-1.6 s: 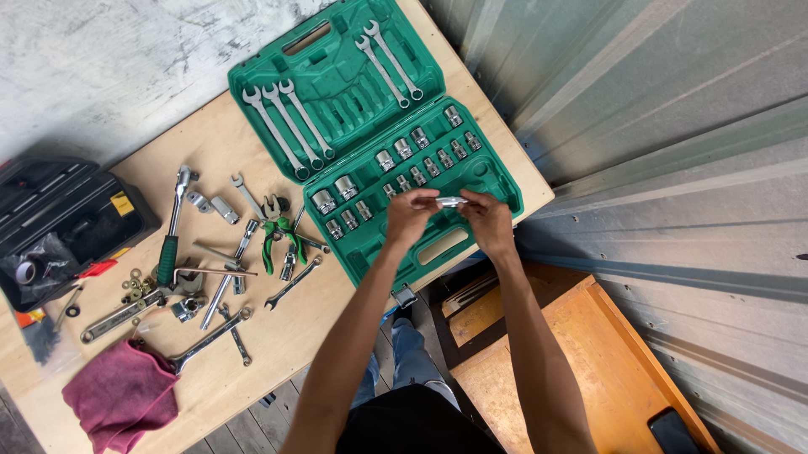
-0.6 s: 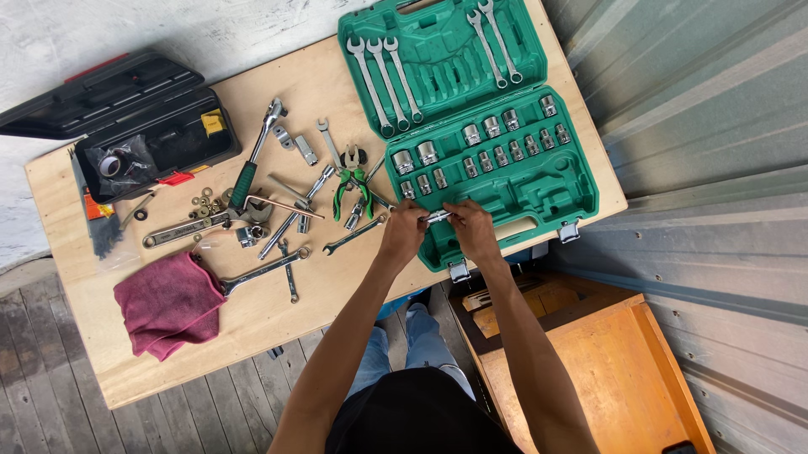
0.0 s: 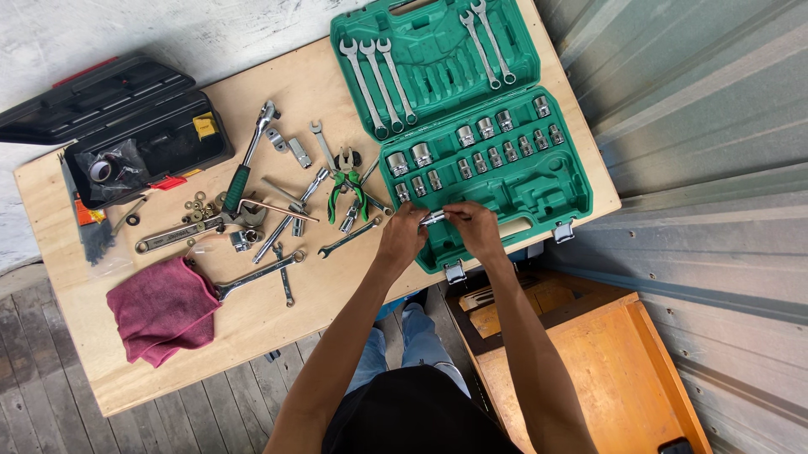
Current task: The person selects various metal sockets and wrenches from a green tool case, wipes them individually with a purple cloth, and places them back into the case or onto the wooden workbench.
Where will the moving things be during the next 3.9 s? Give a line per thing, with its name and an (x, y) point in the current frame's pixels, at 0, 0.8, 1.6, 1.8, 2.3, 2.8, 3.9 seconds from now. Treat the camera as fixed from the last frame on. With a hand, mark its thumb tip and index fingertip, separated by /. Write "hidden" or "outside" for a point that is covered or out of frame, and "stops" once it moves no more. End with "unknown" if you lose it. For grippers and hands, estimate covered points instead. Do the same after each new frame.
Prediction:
chrome spark plug socket: (299, 153) (299, 153) (299, 153) (299, 153) (289, 141) (285, 143) (308, 141)
left hand: (422, 231)/(426, 214) (419, 227)/(423, 228) (339, 200)/(339, 189) (303, 201)/(300, 191) (292, 157)/(296, 149) (279, 167)/(282, 156) (315, 192)/(316, 182)
right hand: (449, 216)/(446, 206) (444, 220)/(441, 215) (382, 192)/(378, 187) (352, 180)/(349, 174) (295, 156)/(307, 151) (294, 155)/(296, 138) (353, 180)/(343, 164)

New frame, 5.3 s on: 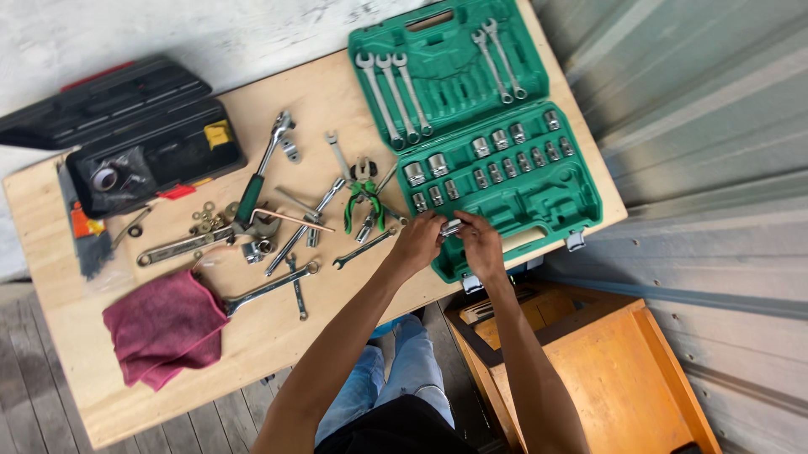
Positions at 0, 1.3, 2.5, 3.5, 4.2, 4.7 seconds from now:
chrome spark plug socket: (451, 227) (559, 208) (360, 158) hidden (317, 175) (317, 175)
left hand: (438, 240)/(443, 226) (544, 223)/(552, 206) (364, 173)/(357, 157) (320, 174)/(312, 169) (365, 202)/(354, 193) (363, 204)/(356, 185)
right hand: (464, 227)/(457, 211) (569, 207)/(569, 203) (378, 165)/(363, 146) (329, 164)/(341, 154) (330, 144)/(343, 128) (335, 132)/(343, 132)

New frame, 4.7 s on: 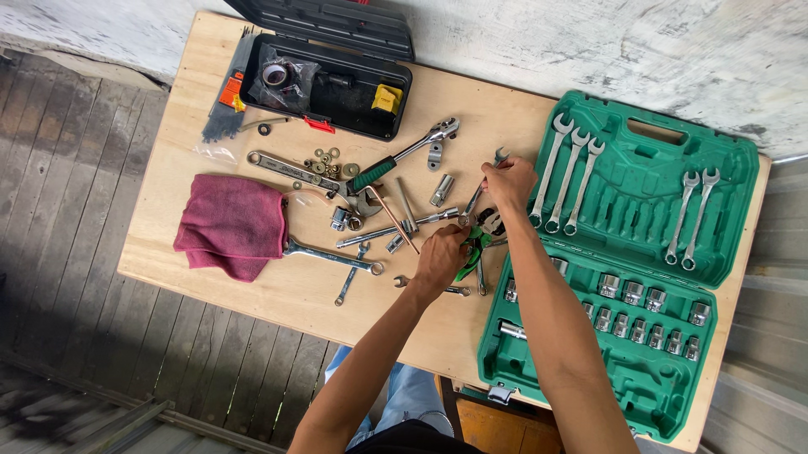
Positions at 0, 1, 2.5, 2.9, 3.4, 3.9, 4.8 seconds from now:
chrome combination wrench: (480, 192) (476, 176) (108, 199) (254, 175) (340, 206) (353, 223) (351, 272)
purple cloth: (231, 224) (231, 224) (258, 210) (357, 251) (384, 240) (420, 258) (447, 279)
left hand: (462, 247)/(468, 226) (461, 214)/(448, 206) (61, 203)/(105, 189) (199, 175)/(238, 137) (297, 190)/(366, 181) (304, 211)/(378, 194) (268, 258)/(358, 227)
right hand: (484, 165)/(491, 169) (488, 157)/(489, 153) (275, 192)/(276, 175) (378, 276)/(416, 240) (330, 255)/(357, 196) (356, 263)/(396, 205) (500, 268)/(496, 241)

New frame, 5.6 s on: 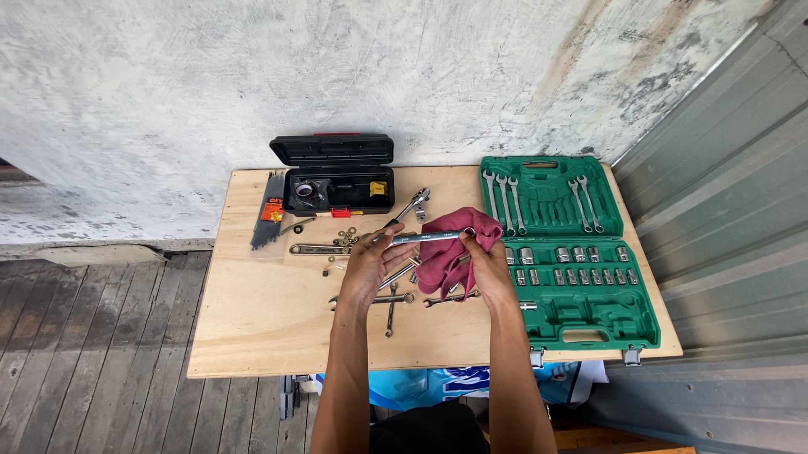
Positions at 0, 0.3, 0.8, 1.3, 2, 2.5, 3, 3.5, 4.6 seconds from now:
chrome combination wrench: (419, 237) (417, 232) hidden hidden (403, 235) (426, 234) (429, 239) (419, 232) (418, 238)
purple cloth: (454, 250) (460, 249) (432, 233) (438, 231) (451, 230) (457, 255) (455, 274) (445, 266) (469, 257)
left hand: (389, 227)/(403, 228) (377, 222)/(401, 228) (393, 221)/(415, 228) (387, 225)/(411, 235) (381, 224)/(406, 226) (381, 224)/(408, 226) (385, 225)/(417, 230) (373, 216)/(406, 234) (381, 228)/(400, 233)
right hand: (463, 235)/(460, 232) (487, 223)/(481, 224) (400, 252)/(416, 212) (397, 252)/(403, 216) (414, 249)/(419, 220) (496, 224)/(476, 230) (474, 229)/(465, 236) (462, 239)/(455, 239) (493, 234)/(488, 233)

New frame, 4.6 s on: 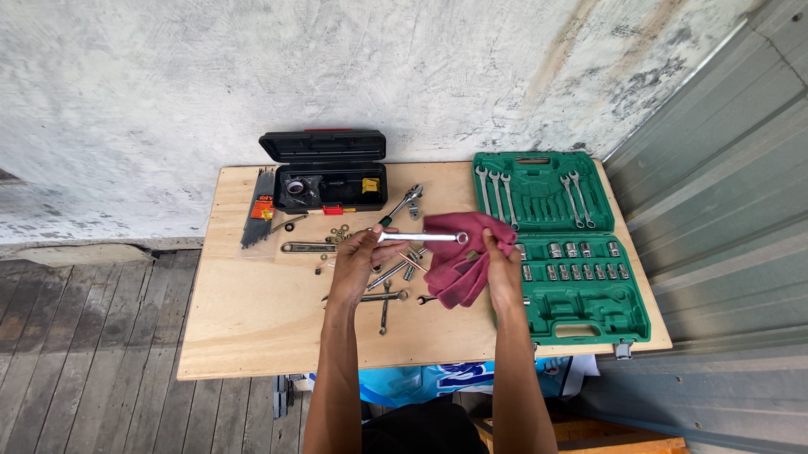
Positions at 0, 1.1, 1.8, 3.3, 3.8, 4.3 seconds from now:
chrome combination wrench: (414, 236) hidden (419, 225) (403, 223) (425, 243) (431, 237)
purple cloth: (465, 255) (446, 230) (455, 246) (473, 238) (450, 214) (463, 226)
left hand: (376, 226)/(396, 231) (386, 226)/(403, 234) (380, 222)/(399, 223) (407, 228)/(412, 211) (426, 249)/(434, 234) (423, 249)/(434, 238)
right hand: (489, 232)/(483, 231) (393, 251)/(397, 216) (480, 215)/(466, 227) (501, 230)/(496, 221) (435, 217)/(447, 185) (479, 211)/(475, 205)

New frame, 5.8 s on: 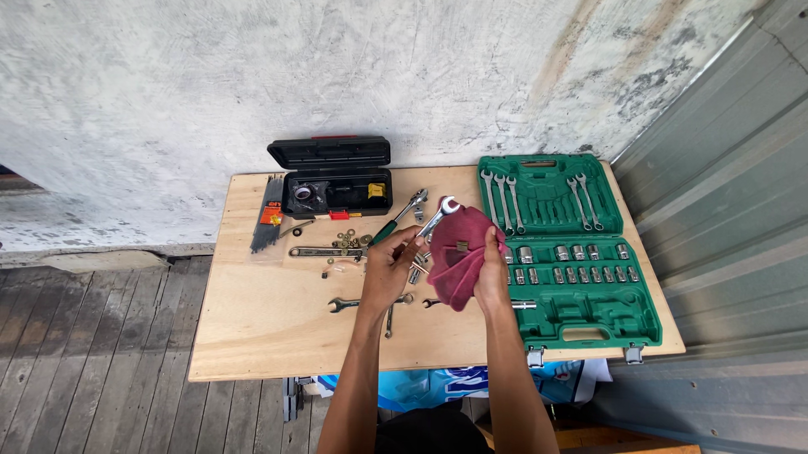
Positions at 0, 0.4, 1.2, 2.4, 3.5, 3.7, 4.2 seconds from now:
chrome combination wrench: (424, 232) (446, 244) (399, 231) (401, 225) (246, 291) (221, 306) (241, 289)
purple cloth: (462, 253) (431, 247) (453, 279) (448, 224) (316, 289) (294, 302) (257, 322)
left hand: (421, 243)/(425, 229) (441, 252)/(442, 239) (367, 216)/(369, 223) (381, 224)/(386, 230) (205, 313)/(215, 316) (184, 330)/(193, 334) (197, 311)/(205, 314)
right hand: (495, 230)/(477, 226) (447, 235)/(442, 238) (446, 253)/(449, 247) (423, 238)/(431, 205) (320, 266)/(323, 267) (298, 288)/(298, 276) (286, 260)/(277, 261)

